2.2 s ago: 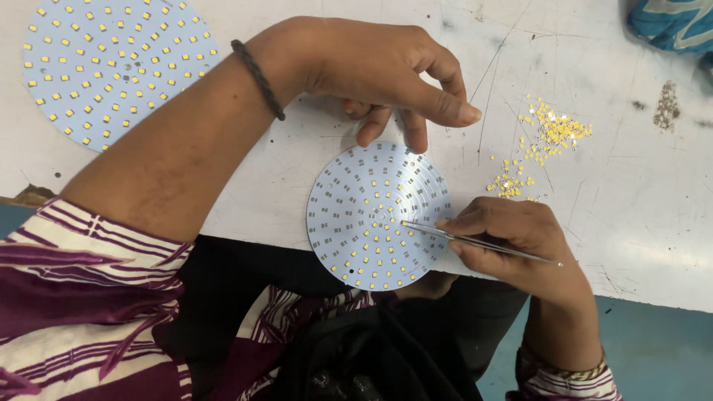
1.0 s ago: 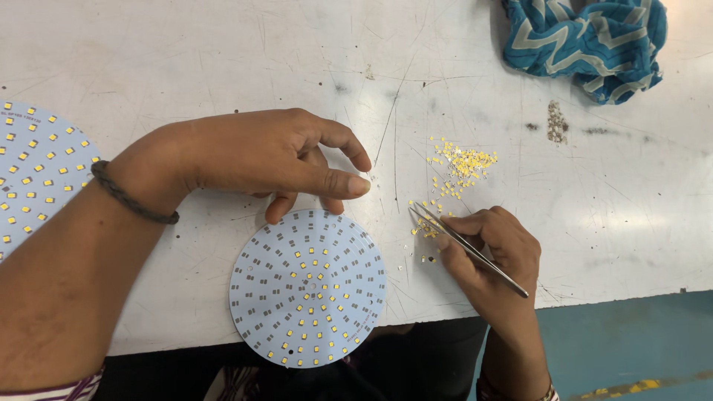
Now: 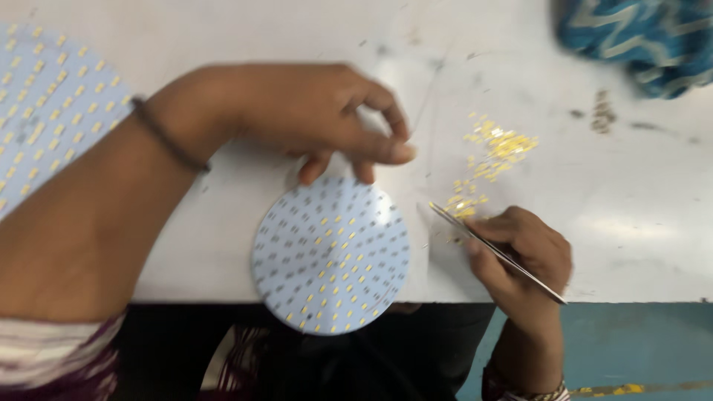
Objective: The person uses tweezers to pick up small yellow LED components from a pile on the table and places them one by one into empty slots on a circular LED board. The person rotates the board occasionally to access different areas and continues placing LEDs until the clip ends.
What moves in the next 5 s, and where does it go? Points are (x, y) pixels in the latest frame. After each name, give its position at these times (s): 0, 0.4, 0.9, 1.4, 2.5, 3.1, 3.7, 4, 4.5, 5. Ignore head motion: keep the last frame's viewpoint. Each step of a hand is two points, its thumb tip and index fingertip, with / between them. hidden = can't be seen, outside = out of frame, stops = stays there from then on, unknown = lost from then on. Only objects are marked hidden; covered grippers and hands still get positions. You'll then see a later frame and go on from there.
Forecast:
metal tweezers: (498, 253) (459, 283) (473, 287) (517, 276) (501, 278) (491, 275) (461, 283) (479, 284) (496, 267) (492, 269)
left hand: (409, 164)/(398, 142) (403, 163)/(387, 142) (400, 160)/(392, 140) stops
right hand: (464, 238)/(473, 226) (430, 283)/(430, 269) (437, 273)/(445, 259) (488, 251)/(491, 241) (469, 263)/(480, 256) (461, 262)/(472, 254) (427, 281)/(430, 267) (442, 276)/(448, 264) (466, 256)/(474, 246) (462, 260)/(469, 249)

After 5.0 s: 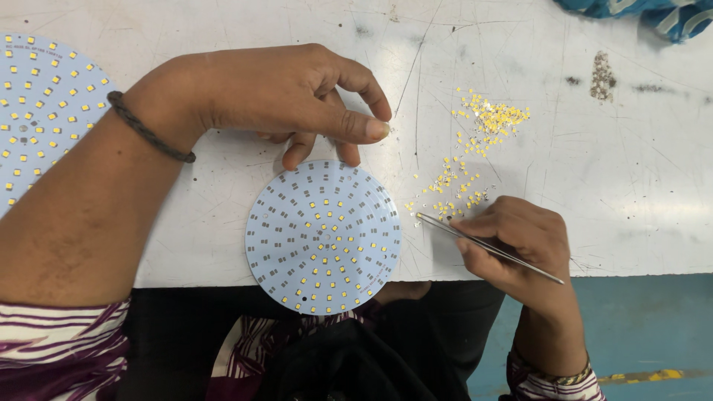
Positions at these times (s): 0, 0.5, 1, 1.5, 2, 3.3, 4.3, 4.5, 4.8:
metal tweezers: (490, 248) (478, 264) (497, 254) (483, 243) (472, 282) (486, 244) (450, 295) (468, 287) (472, 248)
right hand: (459, 241)/(465, 230) (446, 268)/(446, 248) (457, 245)/(466, 237) (451, 238)/(457, 224) (436, 276)/(442, 263) (453, 231)/(461, 218) (414, 289)/(424, 276) (427, 270)/(434, 253) (441, 236)/(450, 220)

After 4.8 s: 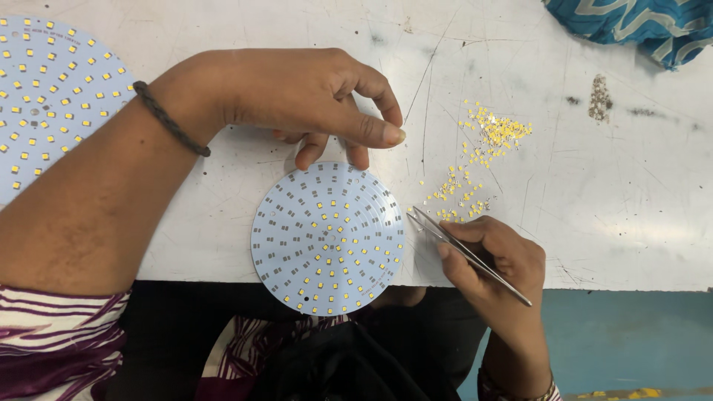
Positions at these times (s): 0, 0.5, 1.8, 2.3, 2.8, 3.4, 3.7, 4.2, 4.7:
metal tweezers: (471, 257) (469, 257) (478, 257) (473, 280) (442, 295) (492, 272) (490, 273) (483, 269) (483, 269)
right hand: (441, 243)/(451, 229) (438, 247)/(449, 232) (449, 243)/(456, 229) (437, 260)/(443, 248) (407, 285)/(417, 271) (469, 253)/(476, 245) (467, 250)/(474, 246) (458, 253)/(468, 241) (454, 251)/(465, 242)

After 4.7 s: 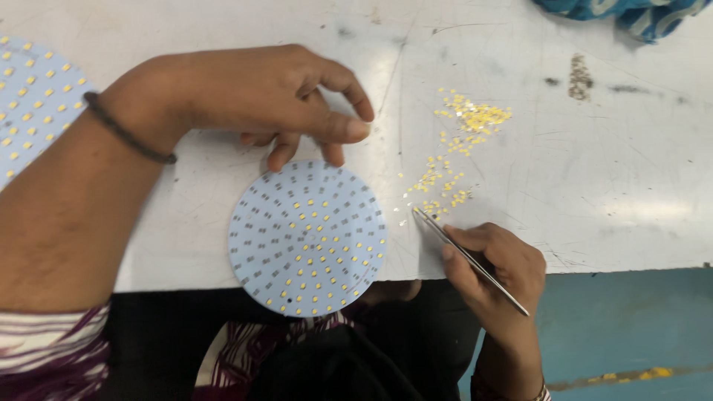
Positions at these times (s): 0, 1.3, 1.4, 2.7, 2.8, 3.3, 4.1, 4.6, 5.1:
metal tweezers: (471, 261) (495, 264) (472, 275) (466, 268) (466, 268) (445, 296) (451, 297) (453, 280) (435, 298)
left hand: (357, 137)/(364, 116) (355, 129)/(359, 112) (356, 129)/(360, 110) (358, 131)/(356, 116) (358, 130)/(357, 115) (356, 125)/(350, 112) (353, 121)/(350, 110) (355, 121)/(352, 107) (354, 119)/(346, 100)
right hand: (442, 244)/(452, 235) (472, 233)/(485, 229) (450, 246)/(464, 242) (437, 249)/(450, 241) (437, 250)/(450, 243) (412, 275)/(424, 268) (414, 271)/(429, 265) (423, 262)/(437, 253) (403, 281)/(416, 275)

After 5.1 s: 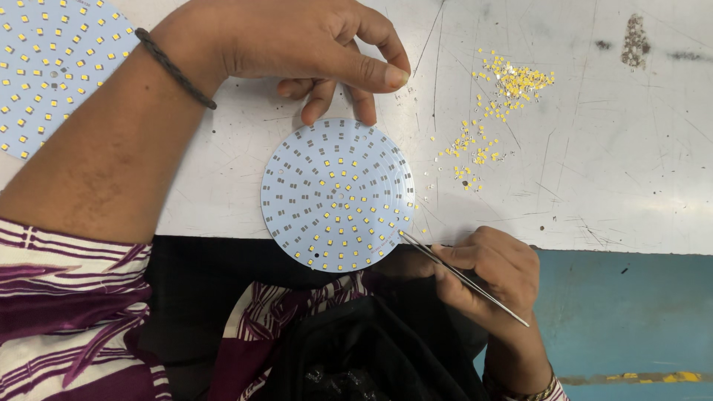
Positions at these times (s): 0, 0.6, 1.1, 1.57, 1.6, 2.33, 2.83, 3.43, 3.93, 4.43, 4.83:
metal tweezers: (465, 278) (487, 276) (490, 275) (471, 289) (463, 293) (459, 288) (506, 252) (572, 224) (475, 300) outside (590, 149)
partly filled round LED board: (338, 195) (338, 195) (338, 195) (338, 195) (338, 195) (338, 195) (338, 195) (316, 178) (362, 177) stops
left hand: (393, 83)/(385, 65) (394, 81)/(388, 63) (394, 82)/(392, 65) (392, 81)/(386, 66) (392, 81)/(386, 67) (392, 75)/(388, 61) (159, 383)/(241, 333) (270, 315)/(291, 270) (125, 186)/(89, 114) (211, 202)/(185, 120) outside
right hand: (432, 259)/(447, 254) (457, 258)/(470, 249) (459, 255)/(472, 247) (436, 264)/(449, 260) (429, 268)/(441, 264) (431, 269)/(440, 259) (478, 242)/(476, 233) (543, 208)/(541, 207) (460, 314)/(456, 304) outside (578, 130)/(559, 129)

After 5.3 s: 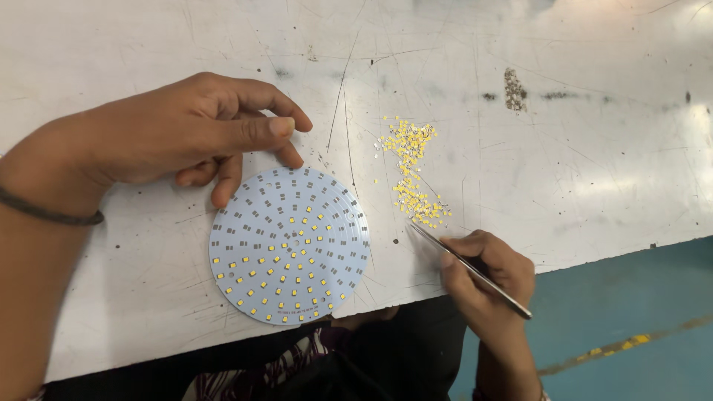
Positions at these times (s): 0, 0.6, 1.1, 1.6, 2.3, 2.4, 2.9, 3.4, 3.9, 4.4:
metal tweezers: (470, 270) (461, 267) (413, 297) (395, 275) (425, 229) (425, 230) (427, 240) (377, 317) (374, 317) (435, 259)
left hand: (290, 125)/(307, 127) (298, 132)/(308, 127) (294, 147)/(303, 136) (295, 152)/(302, 139) (292, 154)/(308, 136) (293, 156)/(307, 137) (297, 155)/(305, 138) (290, 155)/(298, 144) (288, 156)/(297, 143) (293, 151)/(305, 131)
right hand: (451, 256)/(453, 247) (436, 251)/(443, 238) (385, 279)/(392, 268) (364, 272)/(367, 259) (404, 216)/(407, 208) (400, 215)/(405, 206) (401, 230)/(401, 219) (348, 296)/(364, 290) (348, 293)/(363, 285) (415, 236)/(421, 230)

